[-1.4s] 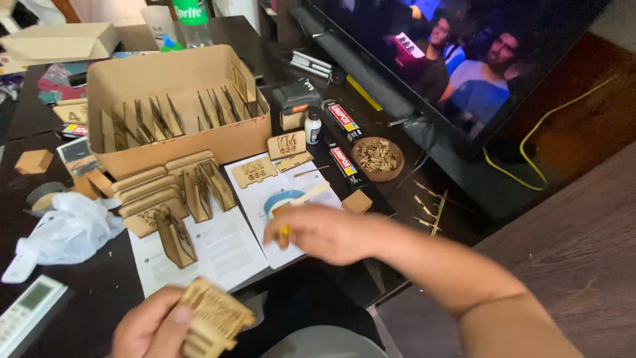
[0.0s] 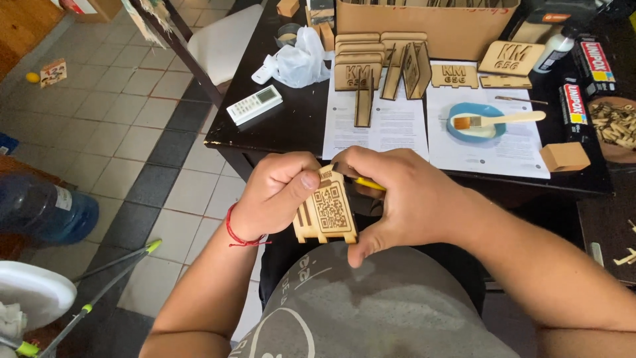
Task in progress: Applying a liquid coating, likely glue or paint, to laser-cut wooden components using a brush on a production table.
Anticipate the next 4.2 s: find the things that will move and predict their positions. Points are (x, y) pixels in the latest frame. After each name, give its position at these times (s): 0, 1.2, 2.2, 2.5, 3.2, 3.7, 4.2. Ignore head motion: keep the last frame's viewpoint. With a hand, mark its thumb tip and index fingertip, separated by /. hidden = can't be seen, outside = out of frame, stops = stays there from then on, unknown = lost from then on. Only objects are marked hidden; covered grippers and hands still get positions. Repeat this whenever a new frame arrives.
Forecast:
wooden plaque with number 11 and QR code: (323, 206) (321, 203) (319, 218) (338, 218) (360, 217) (370, 223) (373, 226)
yellow utility knife: (364, 182) (364, 203) (375, 184) (394, 166) (407, 203) (402, 208) (416, 211)
left hand: (317, 178)/(307, 194) (311, 175)/(301, 195) (314, 184)/(297, 206) (332, 189)/(333, 207) (355, 183)/(353, 210) (364, 191)/(361, 216) (368, 193)/(366, 219)
right hand: (353, 266)/(351, 188) (350, 251)/(371, 210) (351, 217)/(333, 174) (362, 171)/(355, 166) (411, 268)/(370, 190) (406, 277)/(367, 195) (438, 280)/(386, 206)

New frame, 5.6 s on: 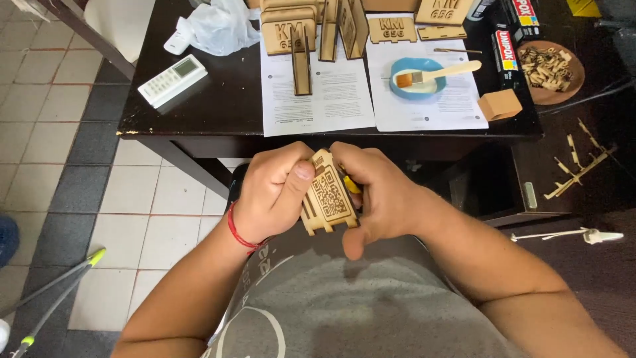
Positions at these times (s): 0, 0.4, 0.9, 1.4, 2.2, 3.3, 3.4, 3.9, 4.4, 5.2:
wooden plaque with number 11 and QR code: (324, 194) (323, 190) (320, 189) (318, 192) (309, 195) (320, 194) (323, 196) (355, 148) (351, 136) (423, 82)
yellow utility knife: (351, 185) (352, 189) (357, 200) (358, 182) (383, 208) (406, 202) (403, 201) (428, 168) (409, 159) (493, 75)
left hand: (302, 158)/(311, 184) (299, 156)/(311, 183) (294, 158)/(307, 182) (297, 159)/(301, 181) (301, 175)/(292, 185) (311, 171)/(302, 186) (316, 176)/(307, 185) (329, 173)/(334, 150) (321, 156)/(323, 164) (349, 141)/(352, 110)
right hand: (355, 257)/(338, 188) (349, 252)/(339, 193) (338, 246)/(324, 209) (345, 250)/(351, 189) (349, 208)/(383, 208) (367, 203)/(382, 207) (366, 205)/(389, 211) (394, 156)/(393, 179) (375, 143)/(381, 170) (470, 71)/(465, 69)

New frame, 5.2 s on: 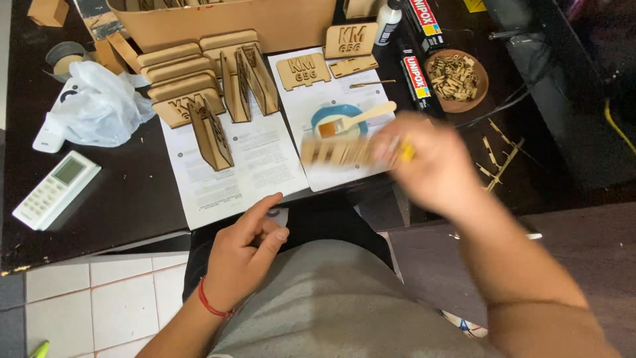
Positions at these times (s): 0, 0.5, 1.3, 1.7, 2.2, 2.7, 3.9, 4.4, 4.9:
wooden plaque with number 11 and QR code: (343, 152) (310, 68) (307, 80) stops
yellow utility knife: (406, 152) (337, 36) (361, 83) (351, 99) (356, 95) stops
wooden KM 656 holder: (211, 135) (211, 135) (211, 135) (211, 135) (211, 135) (195, 155) (272, 164) (255, 157) (311, 179)
left hand: (283, 232)/(278, 197) (244, 226)/(250, 216) (231, 213)/(234, 205) (226, 202)/(227, 196) (207, 172)/(178, 149) (157, 166)/(170, 156) (277, 192)/(245, 117) (259, 184)/(232, 124) (301, 203)/(312, 151)
right hand: (384, 147)/(379, 150) (330, 49)/(330, 51) (362, 85)/(355, 86) (358, 101)/(348, 100) (390, 124)/(381, 106) (271, 181)/(260, 172) (285, 194)/(287, 121) (392, 124)/(386, 76) (367, 117)/(363, 98)

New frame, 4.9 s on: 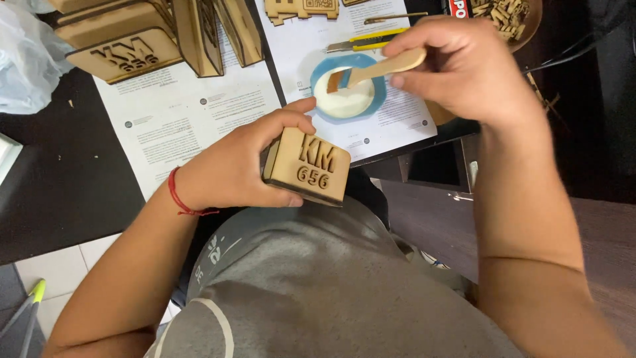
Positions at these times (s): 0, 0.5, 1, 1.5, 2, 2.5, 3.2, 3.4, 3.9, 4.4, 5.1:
wooden KM 656 holder: (310, 166) (284, 156) (297, 142) (287, 142) (286, 148) (284, 144) (282, 152) (284, 156) (284, 162) (288, 165) (284, 160)
flat paintbrush with wooden handle: (376, 70) (407, 34) (435, 33) (399, 67) (435, 57) (407, 105) (423, 119) (419, 130) (413, 127) (428, 126) (431, 123)
left hand: (298, 207)/(313, 137) (284, 197)/(270, 119) (300, 183)/(277, 108) (292, 182)/(261, 107) (288, 193)/(260, 116) (285, 193)/(252, 110) (286, 198)/(248, 120) (287, 201)/(249, 126) (287, 208)/(248, 134) (289, 212)/(254, 137) (286, 206)/(248, 131)
right hand: (389, 83)/(387, 54) (420, 14)/(414, 10) (458, 14)/(449, 21) (400, 60)/(400, 56) (460, 55)/(453, 48) (436, 104)/(422, 97) (433, 131)/(428, 115) (425, 138)/(420, 131) (421, 137)/(416, 125) (439, 137)/(431, 123) (441, 132)/(435, 119)

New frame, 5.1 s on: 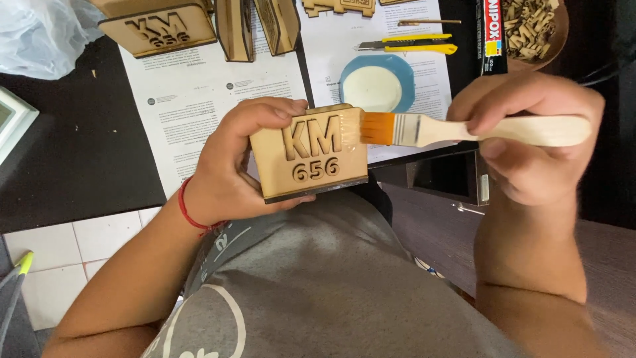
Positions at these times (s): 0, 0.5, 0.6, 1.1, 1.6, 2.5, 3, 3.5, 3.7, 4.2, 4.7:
flat paintbrush with wooden handle: (471, 130) (447, 133) (456, 130) (468, 130) (456, 123) (463, 129) (471, 138) (465, 130) (452, 127) (457, 133) (425, 136)
right hand: (481, 141)/(475, 127) (459, 145)/(450, 128) (468, 141)/(458, 126) (482, 143)/(470, 125) (466, 137)/(457, 118) (476, 139)/(466, 125) (487, 152)/(475, 133) (480, 142)/(471, 124) (463, 137)/(454, 121) (472, 143)/(461, 127) (430, 140)/(423, 130)

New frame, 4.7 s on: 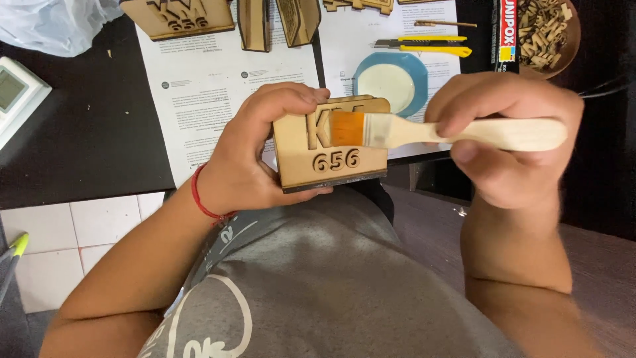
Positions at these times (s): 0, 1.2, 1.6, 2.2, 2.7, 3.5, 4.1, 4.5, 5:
wooden KM 656 holder: (332, 143) (329, 140) (330, 140) (331, 126) (324, 125) (325, 116) (320, 113) (326, 111) (320, 110)
flat paintbrush with wooden handle: (445, 133) (439, 127) (421, 138) (408, 161) (458, 133) (419, 153) (428, 143) (416, 150) (440, 124)
left hand: (330, 194)/(311, 104) (331, 188)/(295, 75) (331, 187)/(296, 75) (335, 174)/(306, 69) (331, 168)/(305, 88) (338, 155)/(314, 94) (333, 151)/(305, 86) (338, 150)/(309, 82) (329, 155)/(302, 82)
right hand: (451, 137)/(443, 128) (439, 128)/(440, 121) (426, 143)/(424, 133) (408, 172)/(410, 162) (449, 128)/(450, 126) (417, 151)/(410, 148) (418, 143)/(422, 136) (401, 152)/(397, 147) (436, 118)/(431, 118)

